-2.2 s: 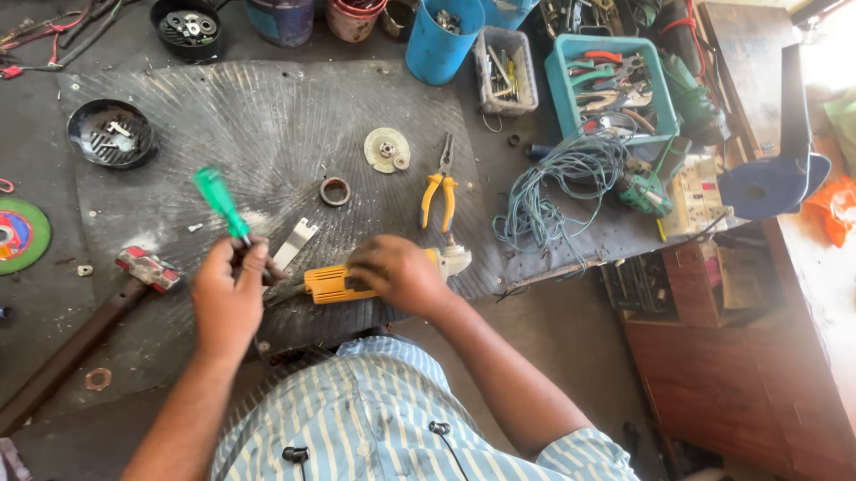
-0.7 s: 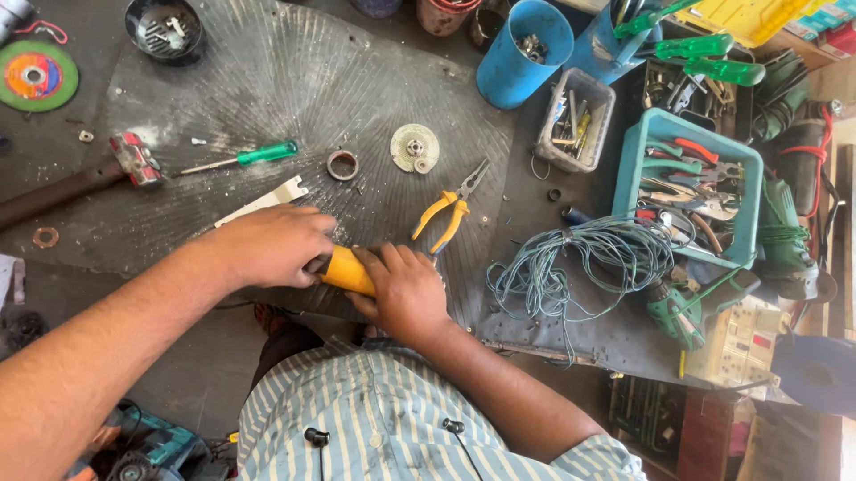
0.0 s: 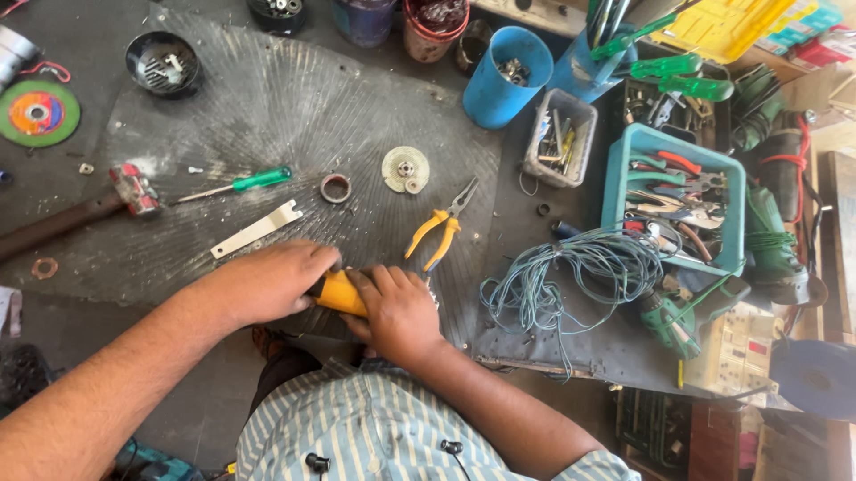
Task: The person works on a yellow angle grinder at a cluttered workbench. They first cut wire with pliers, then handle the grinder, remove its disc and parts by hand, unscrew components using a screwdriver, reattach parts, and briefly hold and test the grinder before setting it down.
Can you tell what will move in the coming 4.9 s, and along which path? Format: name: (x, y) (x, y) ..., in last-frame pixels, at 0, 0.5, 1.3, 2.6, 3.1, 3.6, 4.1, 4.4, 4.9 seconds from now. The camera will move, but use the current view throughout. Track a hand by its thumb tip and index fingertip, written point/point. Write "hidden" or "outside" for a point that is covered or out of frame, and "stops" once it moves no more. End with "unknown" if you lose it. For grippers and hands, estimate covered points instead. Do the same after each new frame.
yellow angle grinder: (350, 294) (346, 293) (338, 293) (334, 294) (334, 295) (333, 294) (336, 295) (339, 292) (344, 293)
small yellow tester screwdriver: (567, 144) (567, 144) (585, 184) (563, 159) stops
small grey plastic box of bits: (559, 138) (559, 138) (577, 174) (563, 146) stops
left hand: (306, 305)/(332, 262) (324, 315)/(329, 271) (315, 313)/(321, 271) (311, 317)/(302, 283) (307, 317)/(301, 278) (304, 320)/(296, 280) (309, 315)/(301, 278) (312, 316)/(304, 278) (318, 314)/(306, 276)
right hand: (347, 318)/(350, 270) (518, 195)/(544, 174) (571, 232)/(579, 219) (564, 203)/(587, 195) (581, 164)/(591, 145) (577, 170)/(585, 144) (584, 151)/(584, 139) (573, 145)/(589, 142) (627, 132)/(628, 125)

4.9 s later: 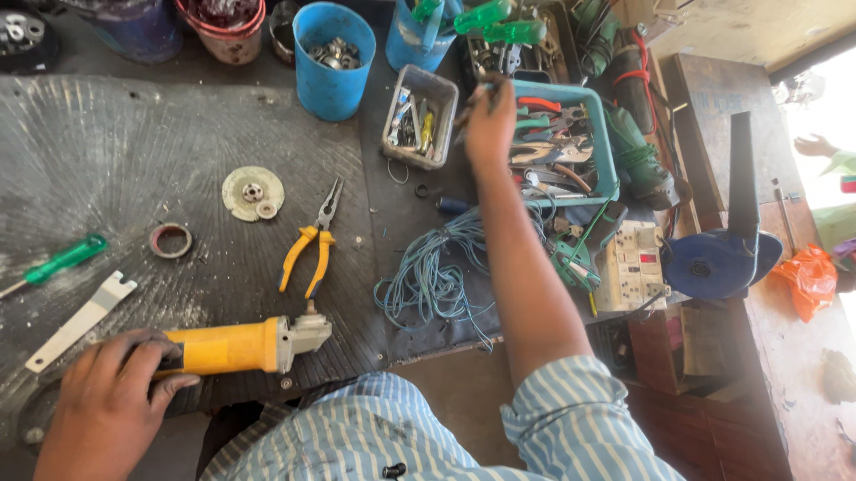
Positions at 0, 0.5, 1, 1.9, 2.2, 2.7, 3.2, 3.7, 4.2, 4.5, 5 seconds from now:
yellow angle grinder: (219, 349) (216, 350) (209, 353) (204, 352) stops
small yellow tester screwdriver: (427, 130) (422, 119) (417, 107) (257, 386) (254, 386) (267, 395) (246, 383) (248, 384) (436, 399) (149, 375) (114, 375)
small dark grey brush cover: (173, 355) hidden hidden (154, 361) stops
left hand: (192, 385)/(161, 350) (194, 388)/(178, 353) (207, 376)/(197, 355) (244, 411)/(237, 377) (240, 415)/(231, 382) (241, 424)/(237, 395) (244, 404)/(226, 376) (247, 405)/(231, 377) (392, 432)/(407, 396) (160, 410)/(157, 365) (102, 416)/(97, 390)
right hand: (470, 88)/(470, 81) (425, 129)/(441, 108) (410, 117)/(429, 106) (318, 389)/(307, 367) (316, 383)/(303, 367) (312, 387)/(275, 382) (309, 366)/(300, 351) (316, 365)/(312, 357) (358, 309)/(362, 294) (276, 360)/(270, 344) (174, 388)/(164, 338)

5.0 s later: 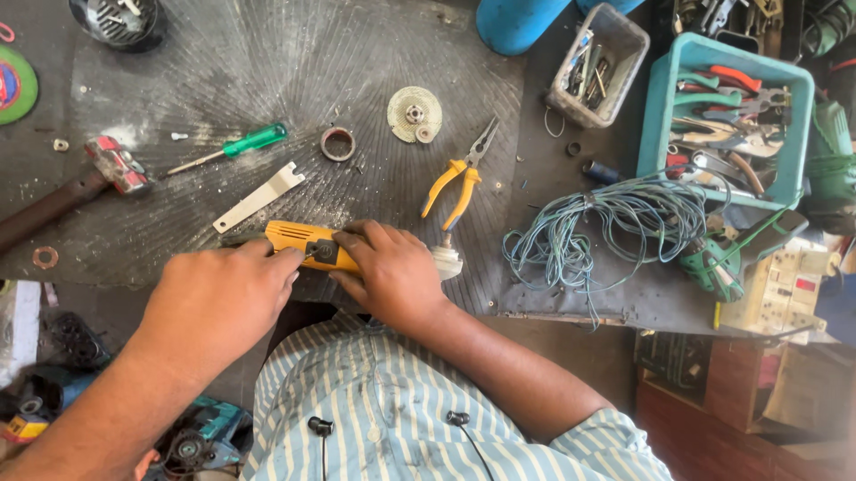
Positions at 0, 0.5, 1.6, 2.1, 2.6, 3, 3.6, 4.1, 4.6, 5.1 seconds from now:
yellow angle grinder: (358, 253) (353, 257) (353, 251) (359, 250) (358, 246) (354, 249) (345, 251) (334, 245) (325, 248) (328, 249)
small yellow tester screwdriver: (290, 254) (260, 246) (304, 279) (317, 278) (313, 272) (308, 270) (274, 293) (232, 260) (255, 247) (257, 245)
small dark grey brush cover: (322, 250) (316, 251) (322, 248) (326, 248) (327, 243) (323, 244) (366, 180) (361, 185) stops
left hand: (286, 286)/(283, 263) (273, 259)/(279, 238) (297, 306)/(300, 279) (317, 294)/(305, 289) (317, 293)/(314, 274) (313, 289)/(305, 265) (281, 304)/(270, 283) (248, 279)/(256, 250) (257, 265)/(270, 249) (261, 263)/(277, 251)
right hand: (336, 279)/(338, 234) (325, 276)/(329, 238) (337, 274)/(334, 232) (332, 274)/(343, 229) (330, 269)/(343, 226) (328, 268)/(324, 247) (368, 188)/(373, 170) (332, 275)/(336, 252) (326, 280)/(328, 248) (307, 259)/(309, 248)

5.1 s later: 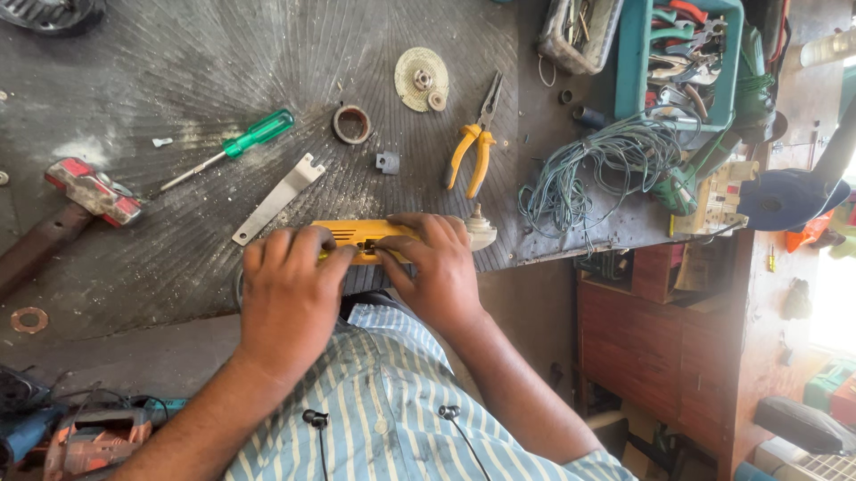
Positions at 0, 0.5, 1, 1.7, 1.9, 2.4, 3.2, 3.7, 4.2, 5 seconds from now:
yellow angle grinder: (399, 240) (396, 239) (400, 243) (399, 242) (398, 240) (399, 241) (397, 244) (396, 243) (391, 273) (401, 237)
small yellow tester screwdriver: (328, 251) (324, 251) (325, 256) (350, 285) (350, 287) (352, 286) (365, 267) (284, 271) (285, 253) (283, 234)
left hand: (338, 268)/(349, 252) (333, 268)/(348, 251) (319, 280)/(342, 256) (359, 296)/(351, 272) (360, 297)/(352, 272) (365, 293)/(348, 277) (359, 290)/(360, 265) (327, 274)/(292, 255) (326, 300)/(274, 254) (286, 247)/(280, 223)
right hand: (383, 254)/(385, 243) (383, 273)/(388, 243) (380, 273)/(387, 255) (383, 272)/(388, 258) (383, 270)/(388, 256) (383, 269)/(387, 256) (385, 267)/(407, 263) (454, 236)/(496, 225) (457, 300)/(480, 255) (451, 261)/(473, 212)

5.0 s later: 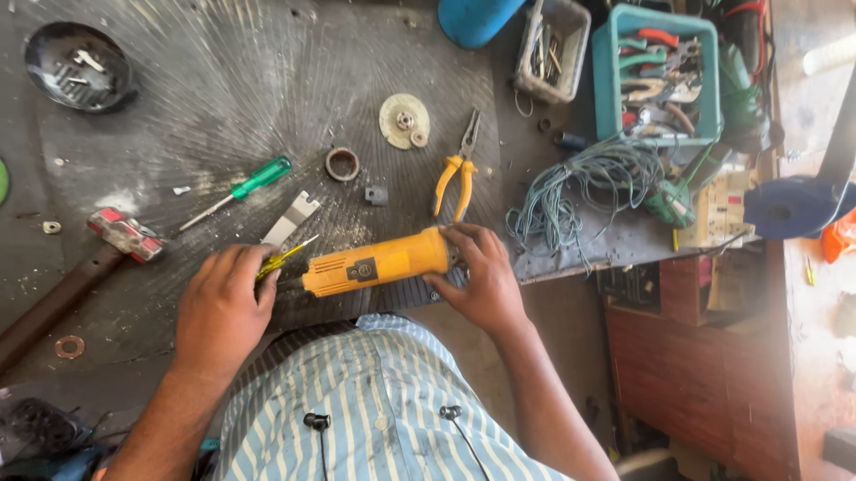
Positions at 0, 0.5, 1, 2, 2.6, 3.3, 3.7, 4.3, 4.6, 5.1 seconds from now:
green-handled screwdriver: (243, 188) (242, 186) (300, 240) (337, 278) (352, 268) (340, 263) (371, 296) (378, 280) (381, 271) (388, 256)
small yellow tester screwdriver: (274, 262) (274, 285) stops
left hand: (278, 274)/(271, 252) (250, 219)/(228, 185) (314, 252)/(301, 233) (349, 288)/(341, 269) (348, 287)/(347, 251) (349, 280)/(344, 250) (348, 298)/(367, 274) (364, 283)/(361, 255) (371, 284)/(349, 241) (357, 285)/(301, 235)

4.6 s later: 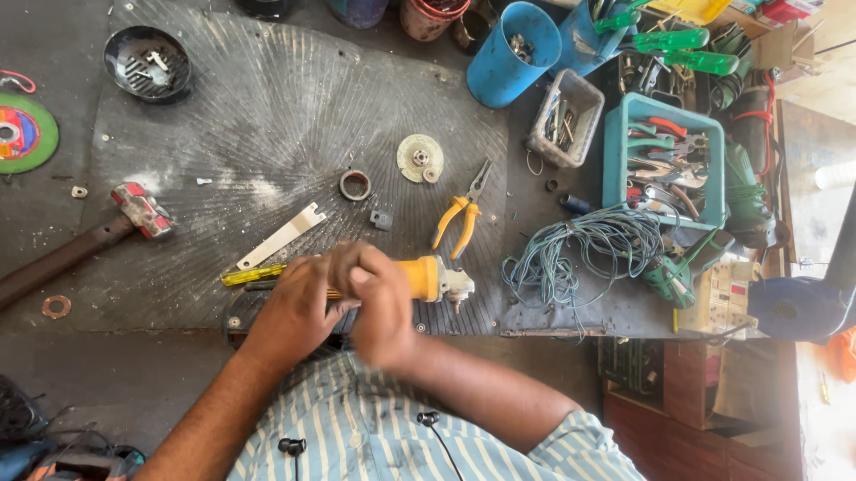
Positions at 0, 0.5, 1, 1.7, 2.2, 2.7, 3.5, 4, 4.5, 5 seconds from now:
green-handled screwdriver: (360, 284) (368, 269) (353, 288) (335, 285) (346, 271) (370, 251) (414, 188) stops
small yellow tester screwdriver: (258, 274) (258, 274) (258, 274) (258, 274) (258, 274) (258, 274) (266, 274) (270, 273) (333, 316) (353, 311)
left hand: (353, 305)/(339, 257) (331, 289)/(286, 228) (383, 298)/(367, 261) (372, 320)/(368, 277) (369, 318)/(355, 245) (343, 295)/(341, 273) (339, 206)/(333, 197) (230, 293)/(245, 268) (313, 332)/(316, 299) (340, 323)/(340, 293)
right hand: (355, 264)/(348, 282) (386, 242)/(351, 269) (345, 298)/(352, 272) (352, 289)/(347, 277) (354, 287)/(345, 276) (355, 279)/(353, 254) (438, 229)/(434, 208) (375, 297)/(372, 265) (370, 295)/(368, 273) (379, 287)/(362, 264)

